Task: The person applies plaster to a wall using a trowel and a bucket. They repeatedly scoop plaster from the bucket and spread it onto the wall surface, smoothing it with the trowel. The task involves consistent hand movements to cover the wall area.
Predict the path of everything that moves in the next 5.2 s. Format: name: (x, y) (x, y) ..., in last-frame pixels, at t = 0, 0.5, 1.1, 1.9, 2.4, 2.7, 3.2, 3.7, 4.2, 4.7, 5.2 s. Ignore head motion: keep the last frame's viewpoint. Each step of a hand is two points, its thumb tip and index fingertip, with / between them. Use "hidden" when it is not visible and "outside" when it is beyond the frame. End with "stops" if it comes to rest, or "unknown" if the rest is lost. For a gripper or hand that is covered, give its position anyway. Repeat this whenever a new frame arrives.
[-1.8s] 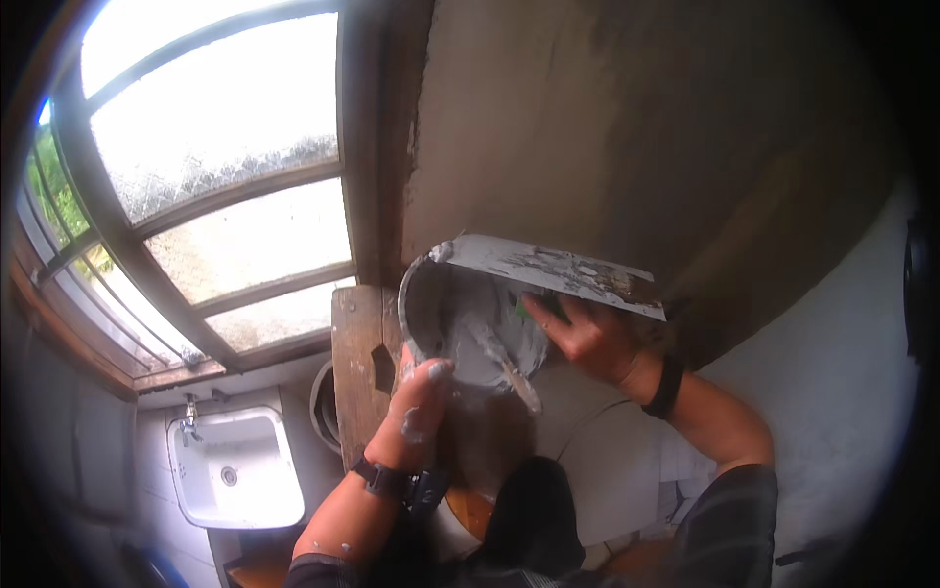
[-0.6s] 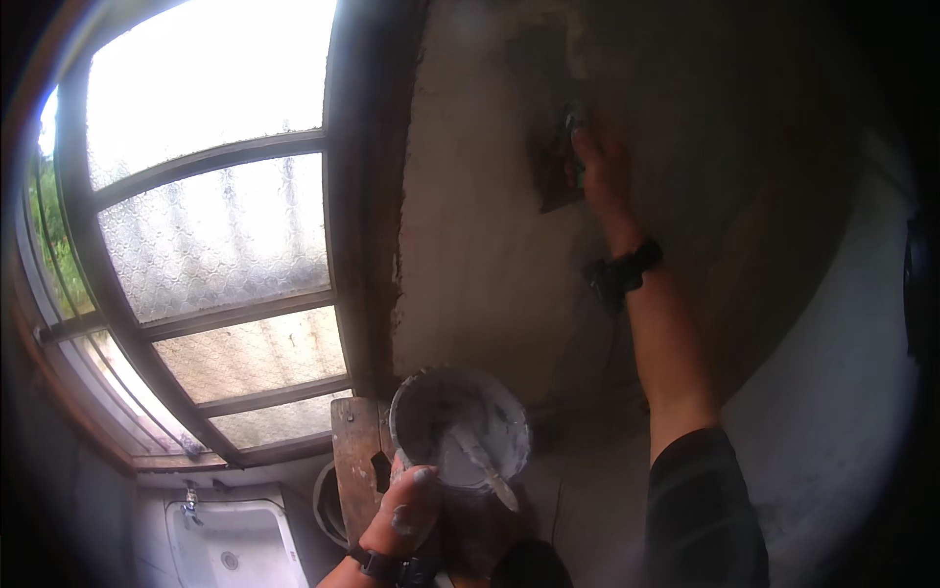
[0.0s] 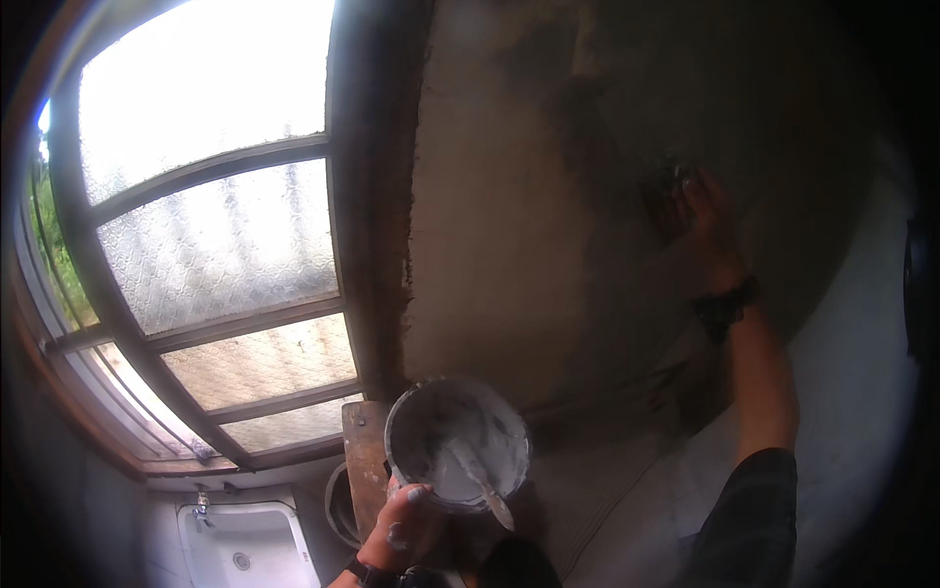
small round bucket of grey plaster: (457, 444) (452, 438) (452, 439) (467, 438) (476, 439) (482, 442) (473, 441) (483, 442) (483, 441) (480, 441) (470, 442)
rectangular metal trowel with green handle: (665, 185) (581, 96) (608, 77) (626, 118) (630, 125) (637, 98) (611, 175) (628, 174) (607, 185) (600, 126) (574, 218)
left hand: (423, 490)/(431, 466) (412, 481)/(419, 459) (408, 486)/(416, 483) (433, 488)/(428, 483) (440, 486)/(437, 477) (441, 486)/(443, 484) (433, 488)/(439, 481) (443, 491)/(444, 482) (442, 486)/(445, 472) (441, 489)/(441, 477) (440, 494)/(437, 469)
right hand: (688, 181)/(683, 160) (601, 84)/(593, 66) (629, 51)/(617, 40) (641, 98)/(635, 85) (649, 111)/(644, 105) (658, 71)/(646, 71) (631, 162)/(626, 149) (651, 156)/(638, 158) (631, 161)/(624, 153) (625, 113)/(611, 125) (599, 208)/(587, 202)

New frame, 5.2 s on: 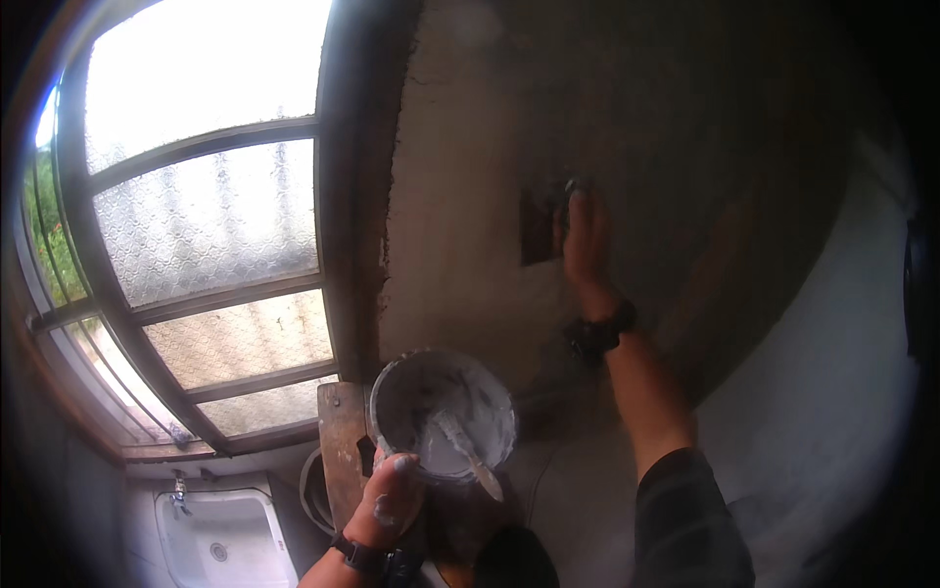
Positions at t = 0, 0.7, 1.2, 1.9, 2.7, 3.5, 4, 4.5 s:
rectangular metal trowel with green handle: (551, 203) (522, 180) (514, 140) (542, 122) (500, 141) (528, 145) (554, 205) (548, 260)
right hand: (575, 193)/(564, 189) (542, 162)/(539, 157) (529, 115)/(526, 116) (555, 106)/(553, 99) (507, 132)/(516, 126) (546, 135)/(541, 126) (575, 202)/(580, 186) (566, 257)/(562, 250)

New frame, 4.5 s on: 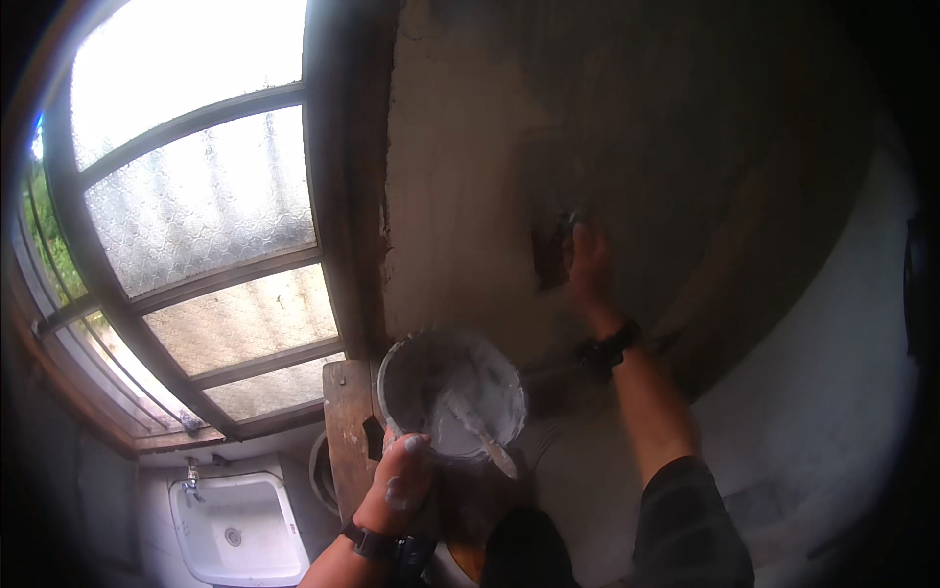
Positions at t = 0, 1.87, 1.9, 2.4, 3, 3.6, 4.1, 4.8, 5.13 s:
small round bucket of grey plaster: (451, 394) (412, 384) (408, 381) (419, 375) (426, 370) (411, 373) (430, 416) (420, 420) (424, 423)
rectangular metal trowel with green handle: (558, 229) (519, 289) (521, 288) (581, 336) (592, 296) (545, 347) (550, 362) (551, 402) (529, 407)
left hand: (415, 435)/(419, 433) (366, 430)/(382, 413) (362, 425)/(380, 404) (371, 405)/(395, 379) (377, 391)/(398, 371) (363, 410)/(374, 403) (367, 420)/(397, 400) stops
right hand: (578, 225)/(572, 218) (533, 302)/(537, 284) (532, 303)/(534, 285) (593, 342)/(586, 334) (591, 334)/(581, 300) (567, 398)/(524, 373) (561, 421)/(539, 383) (549, 443)/(523, 417) (558, 447)/(508, 443)

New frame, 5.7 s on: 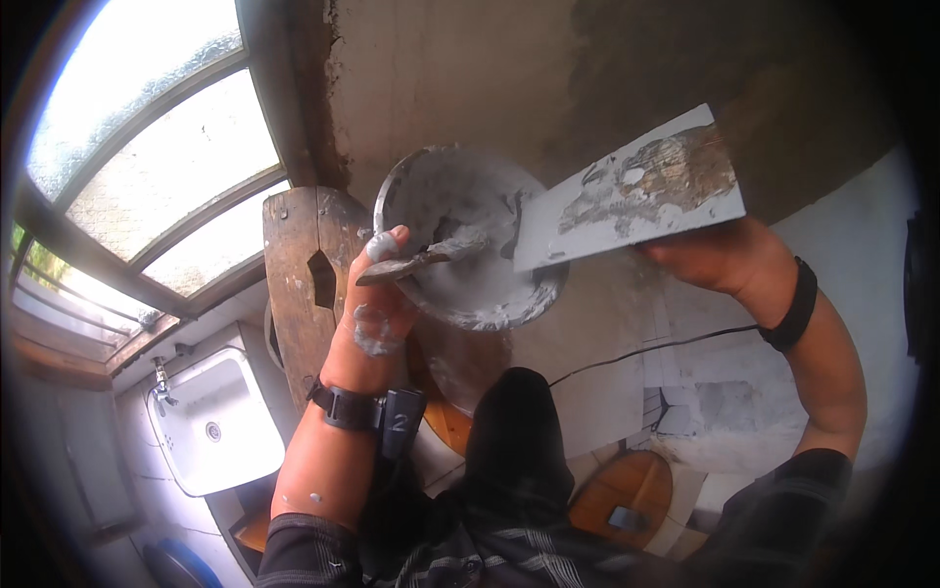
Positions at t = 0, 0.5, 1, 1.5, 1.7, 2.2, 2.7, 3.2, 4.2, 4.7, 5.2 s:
small round bucket of grey plaster: (472, 238) (460, 245) (453, 240) (461, 234) (454, 228) (437, 218) (424, 214) (434, 219) (418, 227) (415, 229) (395, 238)
rectangular metal trowel with green handle: (634, 194) (617, 242) (605, 256) (596, 252) (611, 244) (594, 174) outside outside (589, 95) (573, 143) (539, 246)
left hand: (395, 227)/(427, 210) (382, 234)/(414, 217) (360, 243)/(387, 230) (364, 246)/(385, 241) (358, 242)/(380, 232) (351, 242)/(385, 214) (342, 246)/(382, 217) (346, 248)/(370, 247) (314, 267)/(341, 233) (324, 256)/(344, 245) (292, 273)/(314, 259)
right hand: (635, 234)/(602, 203) (612, 265)/(587, 246) (598, 285)/(574, 260) (618, 284)/(579, 267) (626, 278)/(595, 259) (596, 233)/(582, 186) (600, 40)/(576, 8) (599, 10)/outside (622, 98)/(604, 97) (588, 146)/(578, 144) (534, 269)/(529, 250)

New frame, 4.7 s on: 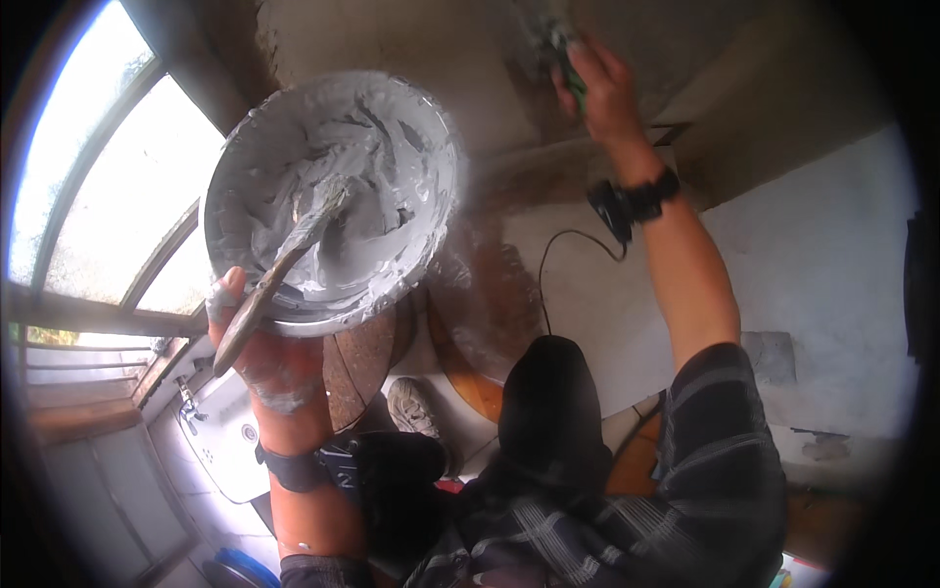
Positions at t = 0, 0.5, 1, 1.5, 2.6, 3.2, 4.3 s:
small round bucket of grey plaster: (333, 203) (330, 215) (320, 228) (321, 231) (324, 220) (344, 190) (348, 215)
rectangular metal trowel with green handle: (549, 47) (543, 185) (513, 226) (514, 227) (530, 210) (632, 110) (607, 82)
left hand: (223, 270)/(250, 247) (211, 291)/(237, 267) (203, 306)/(232, 271) (197, 312)/(233, 281) (206, 296)/(241, 265) (254, 262)/(272, 238) (293, 256)/(334, 196)
right hand: (570, 47)/(557, 47) (541, 213)/(531, 192) (511, 251)/(503, 238) (512, 251)/(501, 233) (526, 238)/(508, 219) (639, 211)/(640, 160) (688, 176)/(612, 138)

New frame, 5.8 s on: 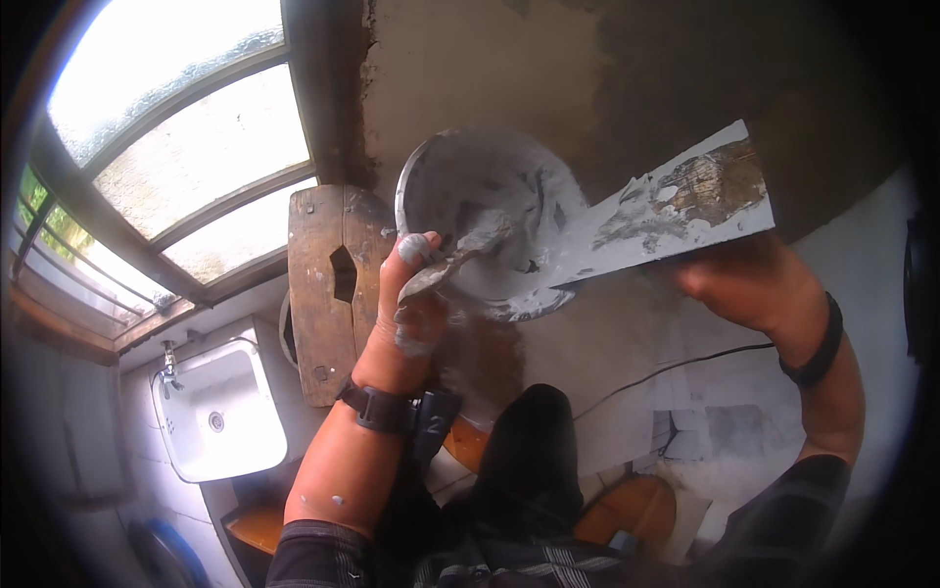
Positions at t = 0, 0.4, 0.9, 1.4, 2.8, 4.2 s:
small round bucket of grey plaster: (491, 223) (494, 229) (474, 213) (420, 224) (411, 221) (395, 222)
rectangular metal trowel with green handle: (661, 210) (654, 229) (642, 177) (565, 108) (566, 119) (536, 141)
left hand: (398, 245)/(431, 237) (408, 243)/(430, 240) (388, 235)/(414, 217) (323, 256)/(354, 236) (310, 255)/(342, 235) (306, 267)/(330, 241)
right hand: (690, 274)/(661, 226) (656, 276)/(639, 245) (647, 220)/(624, 189) (582, 120)/(576, 99) (588, 132)/(576, 128) (558, 146)/(547, 148)

